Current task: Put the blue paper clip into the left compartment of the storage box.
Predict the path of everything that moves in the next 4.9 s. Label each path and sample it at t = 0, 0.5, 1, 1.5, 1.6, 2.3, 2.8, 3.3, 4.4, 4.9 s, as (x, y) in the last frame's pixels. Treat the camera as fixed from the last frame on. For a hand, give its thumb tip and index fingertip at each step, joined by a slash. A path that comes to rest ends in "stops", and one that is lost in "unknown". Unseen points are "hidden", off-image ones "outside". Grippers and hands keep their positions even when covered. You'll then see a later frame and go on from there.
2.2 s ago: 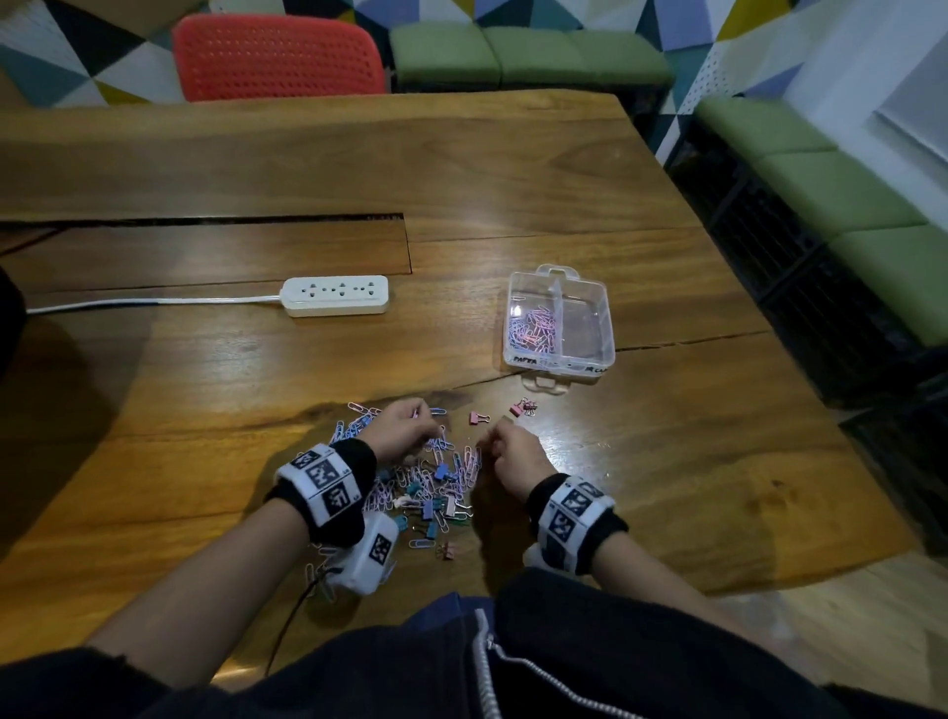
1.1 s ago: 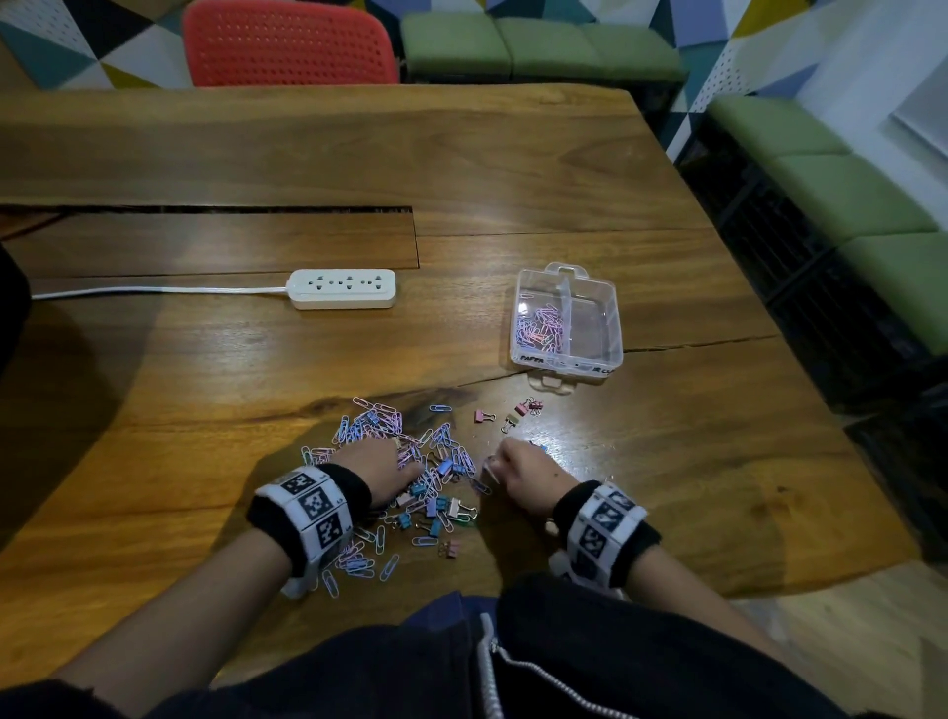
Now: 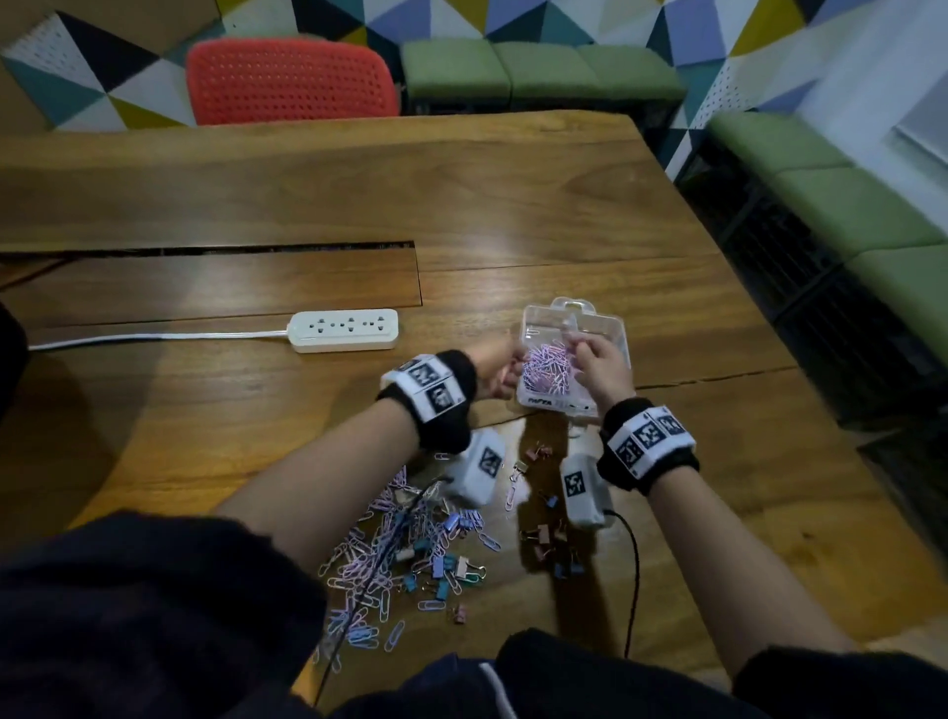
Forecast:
bunch of pastel paper clips: (518, 366) (550, 368) hidden hidden hidden hidden hidden hidden hidden hidden
left hand: (518, 357)/(521, 362) (571, 318)/(566, 328) (494, 484)/(498, 456) (459, 474)/(462, 454) (458, 473)/(462, 468) (446, 483)/(458, 472) (463, 511)/(470, 496) (464, 474)/(469, 481) (473, 493)/(464, 506) (447, 489)/(444, 477)
right hand: (576, 345)/(560, 344) (596, 443)/(581, 433) (572, 475)/(571, 473) (522, 494)/(512, 491) (504, 503)/(495, 499) (513, 499)/(504, 498) (504, 532)/(480, 513) (537, 495)/(529, 469) (521, 520)/(518, 521) (486, 494)/(500, 499)

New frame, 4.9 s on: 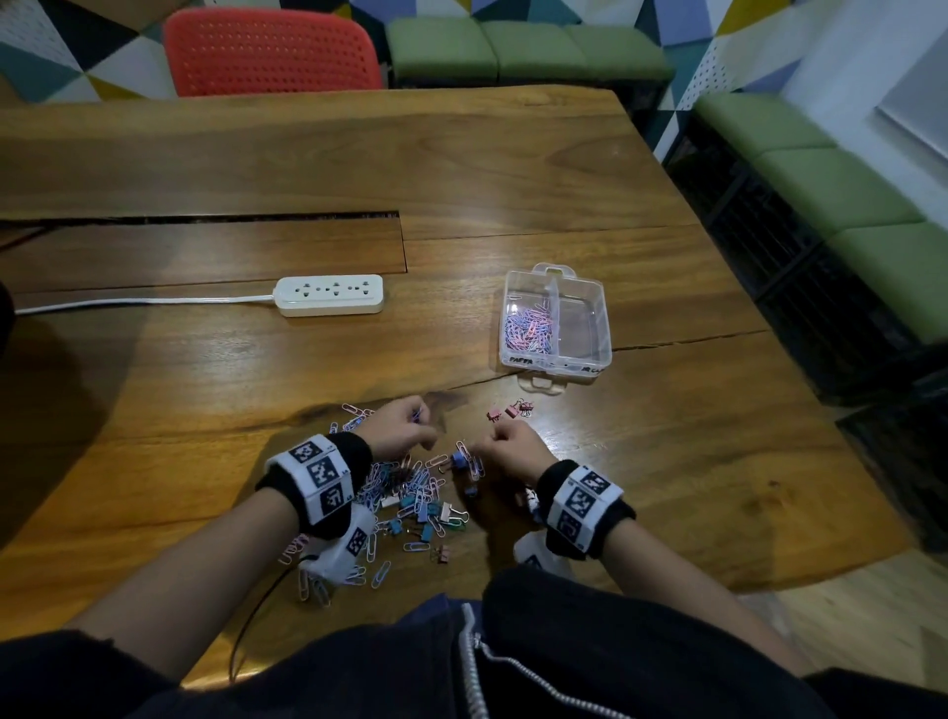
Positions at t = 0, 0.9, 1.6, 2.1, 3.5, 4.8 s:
blue binder clip: (459, 460) (459, 460) (485, 432) (471, 433) stops
left hand: (431, 440)/(427, 426) (437, 429)/(436, 424) (500, 448)/(487, 434) (482, 416)/(475, 425) (444, 438)/(448, 441) (443, 449)/(439, 465)
right hand: (468, 444)/(481, 448) (492, 457)/(492, 447) (532, 427)/(522, 430) (510, 448)/(521, 446) (502, 476)/(488, 470) (483, 501)/(484, 488)

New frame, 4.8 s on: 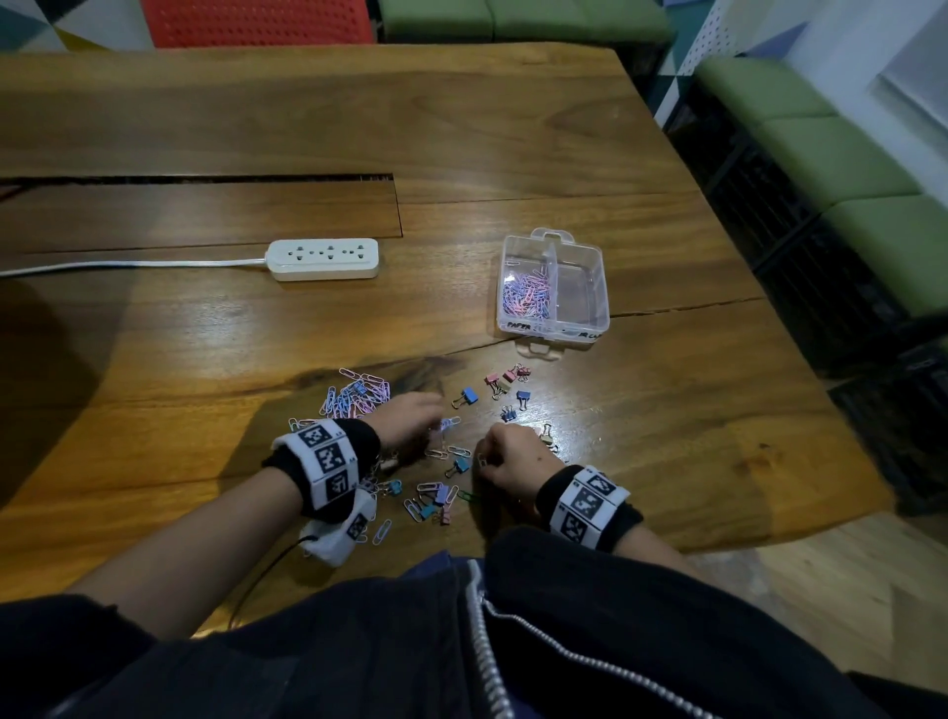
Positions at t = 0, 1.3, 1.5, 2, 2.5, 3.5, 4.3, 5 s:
small bunch of paper clips: hidden (496, 439) (497, 433) (500, 416) (498, 429) (495, 458) (488, 456) (482, 454)
left hand: (442, 411)/(438, 426) (466, 436)/(456, 434) (441, 394)/(442, 410) (445, 457)/(432, 448) (429, 418)/(430, 420) (417, 443)/(411, 440) (428, 487)/(418, 492) (403, 532)/(381, 514)
right hand: (481, 462)/(482, 450) (490, 425)/(498, 433) (490, 435)/(497, 431) (499, 417)/(483, 405) (453, 460)/(460, 438) (478, 445)/(479, 454) (463, 479)/(465, 470) (484, 463)/(484, 475)

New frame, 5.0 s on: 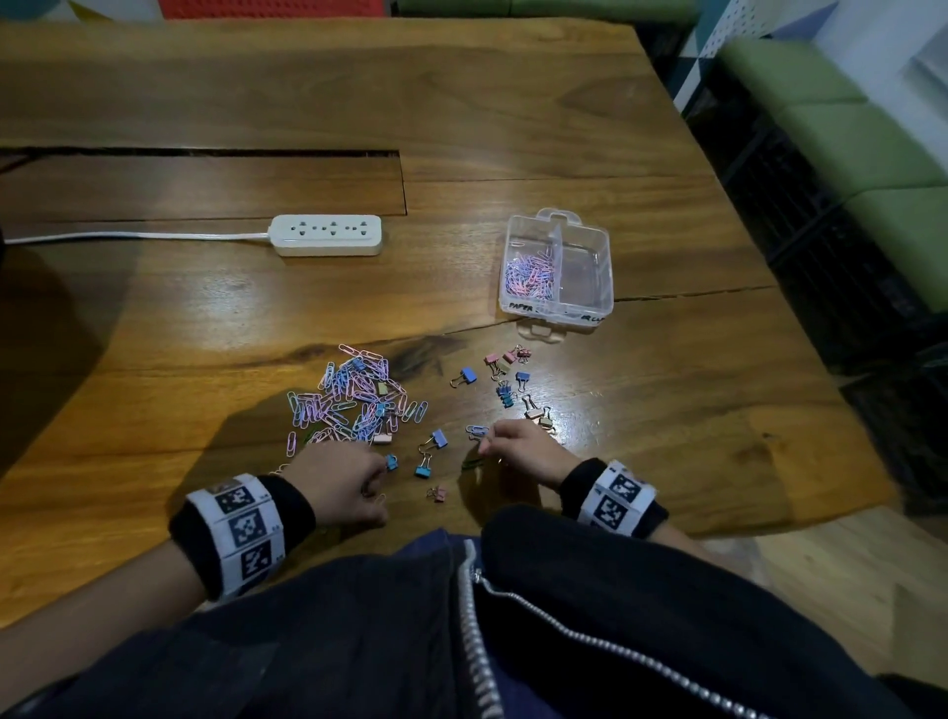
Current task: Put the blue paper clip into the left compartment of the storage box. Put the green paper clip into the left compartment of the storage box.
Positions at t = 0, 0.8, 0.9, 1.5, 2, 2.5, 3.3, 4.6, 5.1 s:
small bunch of paper clips: (477, 431) hidden hidden hidden hidden (541, 260) hidden hidden hidden
left hand: (396, 506)/(375, 487) (437, 377)/(448, 389) (459, 378)/(460, 390) (543, 250)/(542, 250) (544, 203)/(562, 226) (354, 368)/(356, 349) (375, 418)/(373, 394) (373, 390)/(365, 393) (384, 434)/(374, 434)
right hand: (479, 441)/(478, 452) (511, 397)/(494, 397) (502, 385)/(496, 394) (495, 416)/(496, 420) (524, 392)/(529, 390) (537, 250)/(532, 247) (523, 405)/(527, 398) (539, 384)/(544, 381) (438, 422)/(430, 420)

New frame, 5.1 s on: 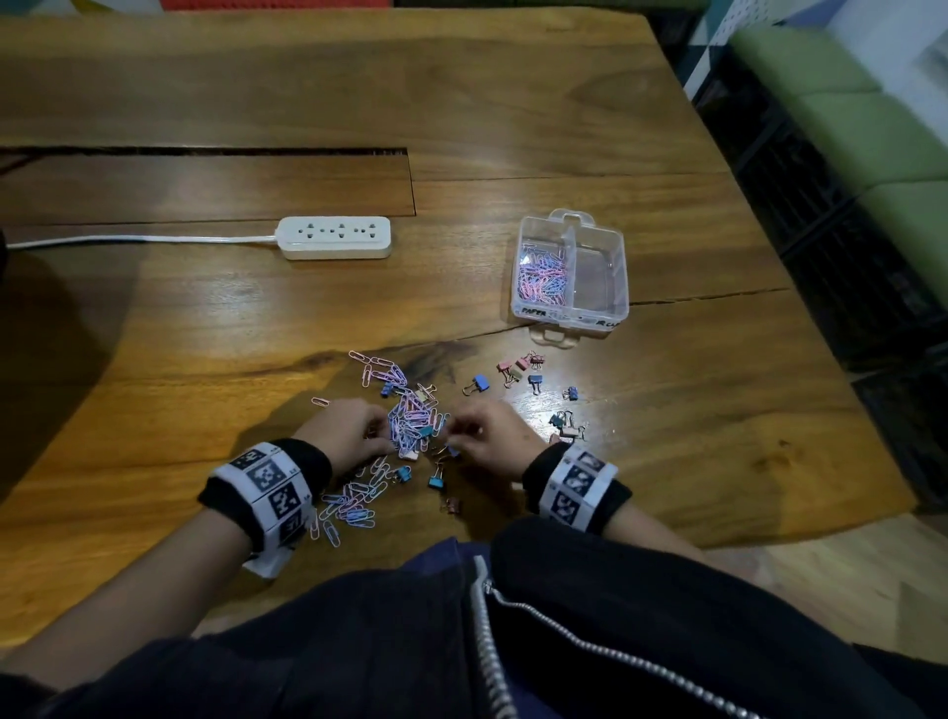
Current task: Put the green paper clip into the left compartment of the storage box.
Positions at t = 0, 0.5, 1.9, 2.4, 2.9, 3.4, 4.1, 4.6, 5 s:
handful of pink and blue paper clips: (358, 426) (355, 409) (373, 415) (355, 441) (364, 437) (365, 400) (538, 261) (541, 267) hidden
purple binder clip: (453, 449) (483, 446) stops
left hand: (396, 444)/(386, 444) (356, 396)/(361, 391) (397, 390)/(399, 394) (375, 462)/(365, 429) (379, 443)/(357, 450) (370, 381)/(371, 384) (536, 243)/(552, 255) (527, 225)/(535, 237) (408, 386)/(413, 363)
right hand: (451, 432)/(443, 429) (483, 414)/(467, 409) (431, 429)/(432, 404) (466, 415)/(449, 401) (480, 396)/(472, 399) (432, 429)/(426, 412) (570, 332)/(577, 347) (567, 281)/(572, 285) (569, 260)/(553, 254)

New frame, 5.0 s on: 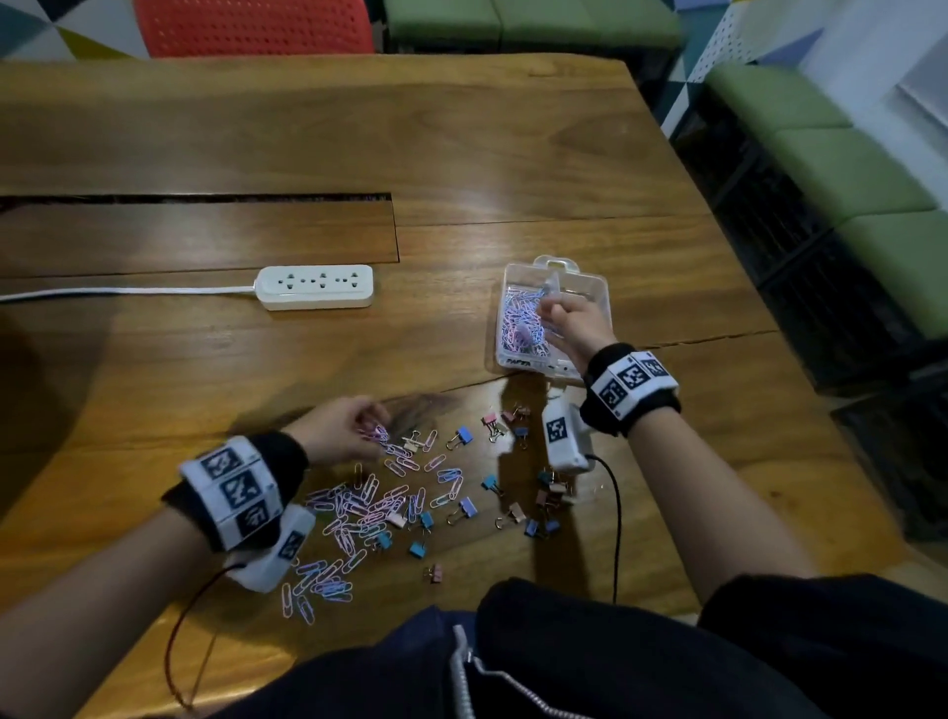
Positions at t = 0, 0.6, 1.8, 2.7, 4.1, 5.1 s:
handful of pink and blue paper clips: (355, 519) (355, 519) (355, 519) (387, 536) (371, 522) (387, 505)
left hand: (389, 449)/(394, 422) (356, 548)/(358, 512) (302, 593)/(345, 487) (394, 571)/(416, 468) (385, 545)/(391, 479) (419, 453)/(416, 470)
right hand: (553, 313)/(537, 305) (412, 533)/(405, 498) (439, 538)/(441, 511) (449, 527)/(437, 508) (418, 487)/(416, 480) (461, 516)/(473, 503)

